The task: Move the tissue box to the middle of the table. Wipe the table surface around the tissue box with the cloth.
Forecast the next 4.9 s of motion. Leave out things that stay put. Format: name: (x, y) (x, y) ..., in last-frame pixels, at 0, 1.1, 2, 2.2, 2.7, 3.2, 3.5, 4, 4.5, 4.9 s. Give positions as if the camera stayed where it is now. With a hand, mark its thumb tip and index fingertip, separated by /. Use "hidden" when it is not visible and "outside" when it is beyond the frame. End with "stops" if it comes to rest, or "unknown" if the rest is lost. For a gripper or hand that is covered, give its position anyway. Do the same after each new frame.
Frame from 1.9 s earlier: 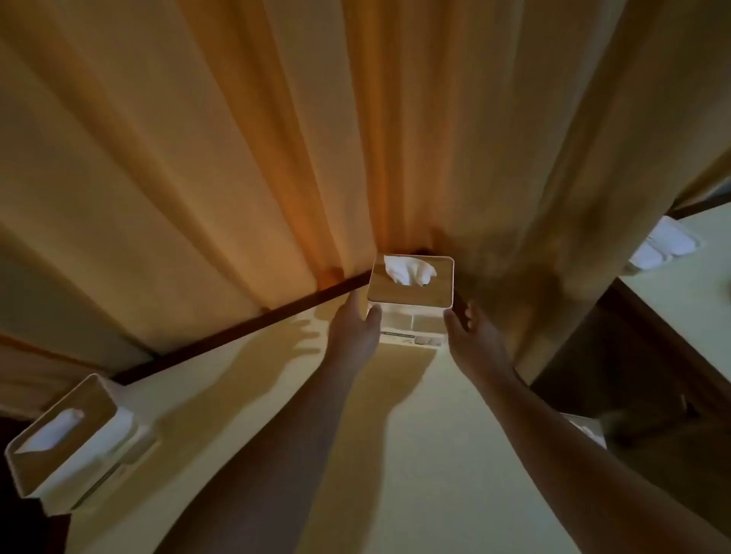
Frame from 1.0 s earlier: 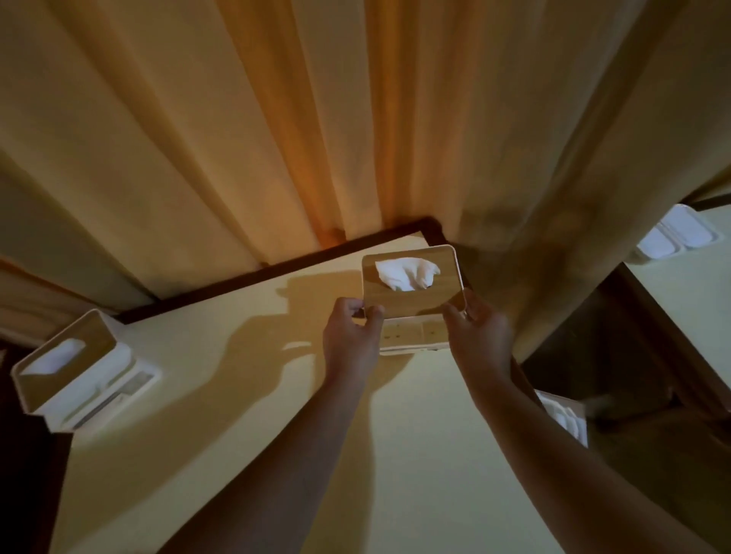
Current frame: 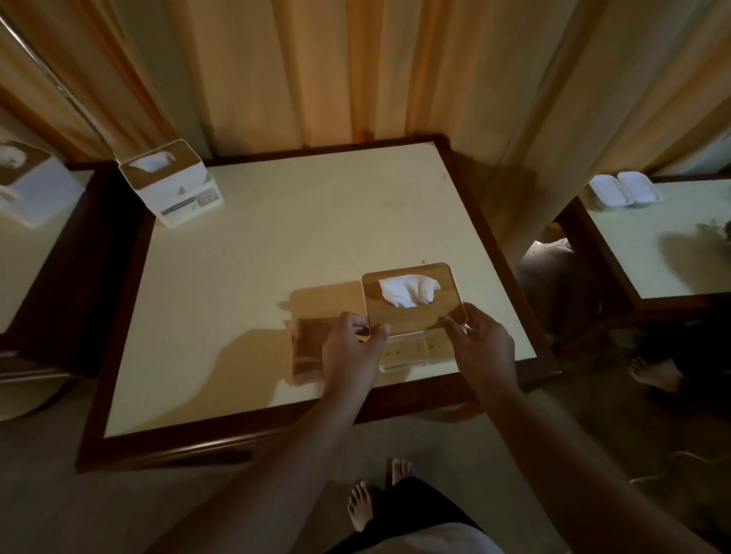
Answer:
white tissue box with wooden lid: (413, 313) (408, 325) (411, 317) (410, 316) (412, 315) (409, 317) (410, 318) (410, 316) (410, 315) (409, 333)
brown cloth: (314, 350) (323, 345) (365, 322) (368, 307) (372, 315) (372, 348) (367, 298) (368, 297) (369, 294) (354, 387)
left hand: (385, 320)/(368, 321) (336, 369)/(326, 340) (362, 324)/(372, 322) (360, 306)/(372, 298) (371, 326)/(375, 313) (372, 359)/(374, 341) (350, 294)/(373, 299) (357, 294)/(376, 296) (362, 296)/(376, 297) (337, 386)/(350, 377)
right hand: (443, 314)/(444, 316) (394, 364)/(396, 322) (396, 386)/(395, 321) (395, 393)/(391, 320) (401, 393)/(390, 322) (404, 394)/(391, 322) (410, 391)/(389, 322) (408, 392)/(387, 321) (406, 392)/(389, 321) (386, 374)/(400, 344)

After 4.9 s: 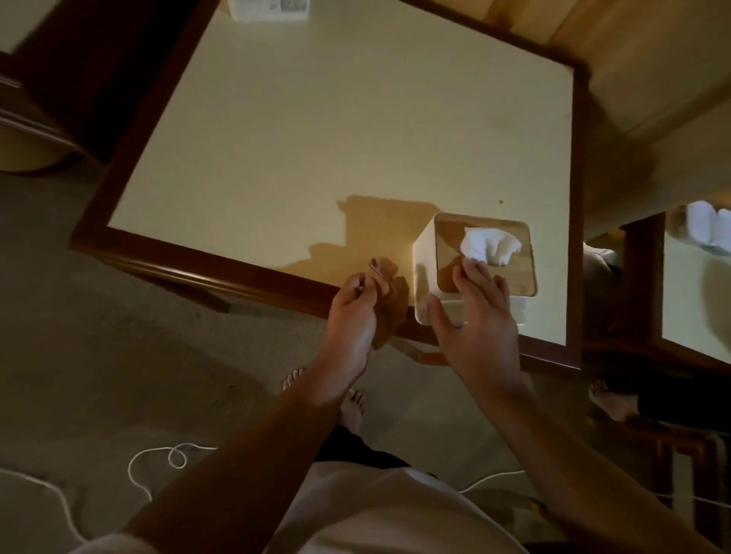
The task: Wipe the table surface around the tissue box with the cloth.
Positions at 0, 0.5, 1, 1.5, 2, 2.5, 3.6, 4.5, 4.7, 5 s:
white tissue box with wooden lid: (477, 265) (471, 272) (474, 268) (476, 267) (475, 264) (474, 267) (469, 286) (487, 284) stops
brown cloth: (386, 292) (373, 259) (420, 284) (442, 276) (424, 253) (437, 228) (374, 301) (445, 234) (420, 276) (445, 250)
left hand: (370, 284)/(389, 281) (382, 260)/(383, 249) (440, 309)/(448, 294) (435, 269)/(450, 264) (429, 241)/(448, 269) (436, 217)/(456, 244) (374, 290)/(374, 275) (445, 229)/(461, 259) (422, 284)/(440, 308) (444, 253)/(457, 285)
right hand: (433, 295)/(458, 272) (477, 334)/(473, 299) (453, 315)/(498, 278) (461, 313)/(494, 273) (459, 314)/(493, 274) (462, 313)/(493, 273) (459, 334)/(478, 267) (454, 304)/(484, 257) stops

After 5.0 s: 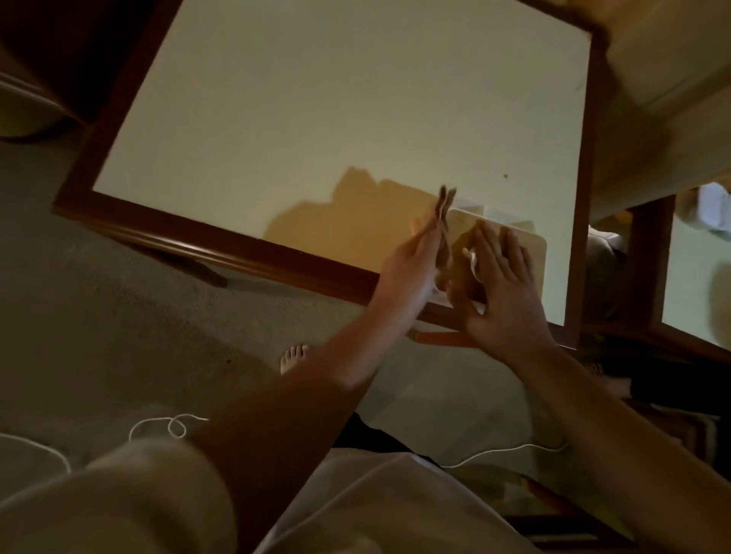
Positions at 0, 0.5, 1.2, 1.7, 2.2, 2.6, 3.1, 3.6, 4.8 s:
brown cloth: (442, 224) (424, 241) (443, 196) (442, 200) (393, 321) (375, 308) (412, 274) (434, 268) (454, 199)
left hand: (441, 227)/(454, 261) (428, 256)/(447, 282) (451, 178)/(457, 202) (438, 198)/(449, 213) (365, 291)/(389, 297) (371, 295)/(368, 282) (431, 294)/(419, 265) (444, 280)/(450, 270) (458, 189)/(467, 209)
right hand: (450, 279)/(482, 230) (449, 283)/(481, 231) (450, 282)/(478, 232) (449, 281)/(479, 231) (441, 281)/(468, 225) (454, 318)/(456, 266) (457, 274)/(490, 232) (462, 278)/(493, 237) (462, 281)/(488, 237)

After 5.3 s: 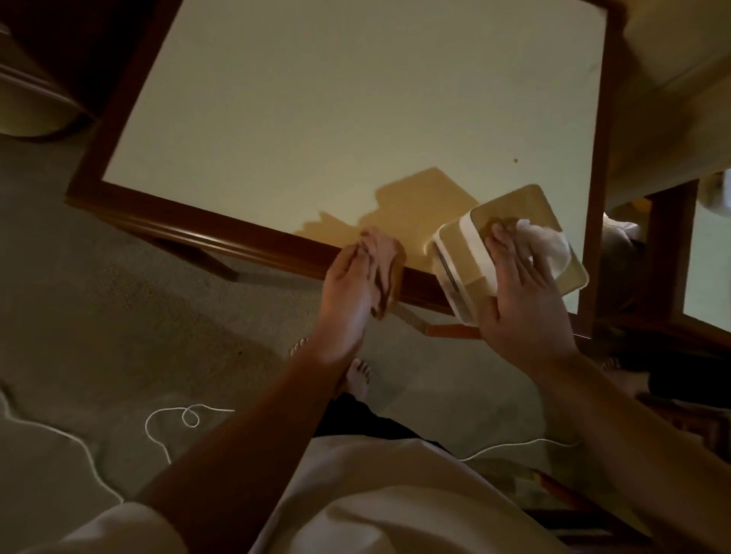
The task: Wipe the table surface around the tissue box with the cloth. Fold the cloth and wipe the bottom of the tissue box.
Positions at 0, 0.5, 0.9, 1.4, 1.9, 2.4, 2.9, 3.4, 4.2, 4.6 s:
white tissue box with wooden lid: (511, 254) (495, 258) (491, 241) (452, 189) stops
brown cloth: (382, 268) (457, 193) (403, 248) (376, 219) (352, 228) (268, 177) (229, 147) (247, 165) (251, 140) (243, 177)
left hand: (363, 258)/(382, 263) (458, 199)/(467, 211) (390, 236)/(408, 252) (388, 235)/(383, 201) (351, 209)/(363, 207) (259, 155)/(257, 150) (213, 105)/(225, 113) (245, 163)/(244, 135) (216, 111)/(230, 111) (207, 192)/(219, 190)
right hand: (494, 285)/(498, 231) (494, 304)/(474, 264) (458, 315)/(466, 251) (449, 239)/(431, 195) (372, 220)/(369, 198) (298, 172)/(300, 162) (266, 124)/(265, 130) (258, 104)/(254, 121) (290, 131)/(287, 123) (270, 214)/(271, 204)

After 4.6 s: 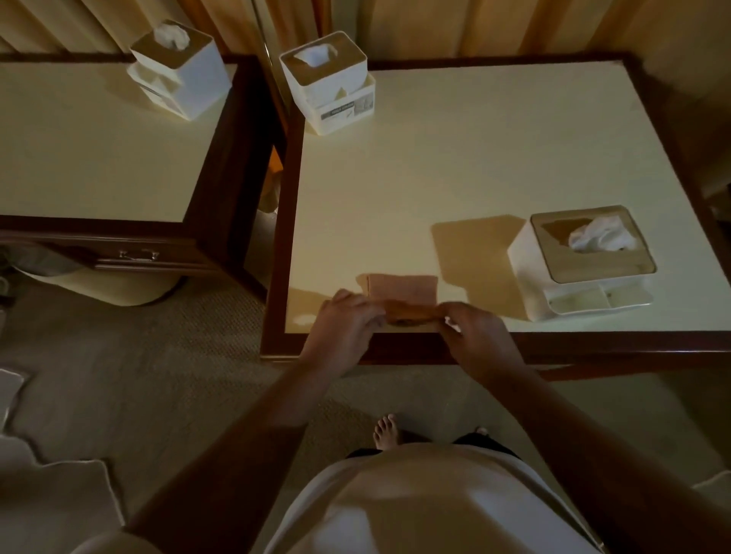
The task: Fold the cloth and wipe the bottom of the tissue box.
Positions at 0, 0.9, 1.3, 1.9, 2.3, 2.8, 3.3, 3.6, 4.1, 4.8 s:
white tissue box with wooden lid: (584, 259) (584, 259) (584, 259) (584, 259) (584, 259) (584, 259) (584, 259) (586, 254) (562, 252) (559, 253)
brown cloth: (403, 299) (411, 312) (407, 313) (404, 329) (406, 333) (447, 331) (562, 324) (600, 289) (593, 294) (583, 297)
left hand: (377, 320)/(384, 314) (393, 318)/(381, 325) (395, 290)/(406, 284) (385, 347)/(391, 325) (390, 342)/(392, 327) (447, 327)/(435, 301) (560, 321)/(557, 309) (595, 300)/(597, 273) (586, 303)/(576, 289) (582, 322)/(574, 301)
right hand: (437, 324)/(433, 314) (428, 301)/(439, 295) (426, 298)/(433, 282) (423, 350)/(408, 335) (408, 339)/(412, 313) (450, 343)/(459, 323) (556, 340)/(577, 324) (649, 293)/(645, 273) (605, 260)/(564, 242) (597, 259)/(558, 241)

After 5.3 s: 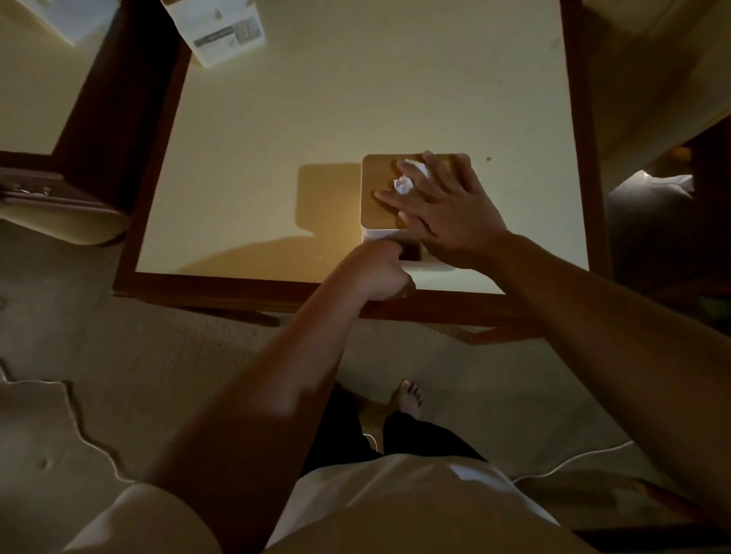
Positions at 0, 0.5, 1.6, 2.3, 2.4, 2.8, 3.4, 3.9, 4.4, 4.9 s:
brown cloth: (407, 250) (404, 251) (376, 249) (410, 249) (410, 249) (407, 252) (396, 256) (403, 253) (398, 252) (408, 250)
left hand: (411, 291)/(410, 259) (403, 276)/(407, 252) (374, 259)/(374, 243) (401, 242)/(392, 264) (402, 241)/(395, 267) (402, 249)/(402, 269) (376, 263)/(384, 241) (429, 273)/(408, 261) (425, 273)/(399, 255) (434, 269)/(421, 261)

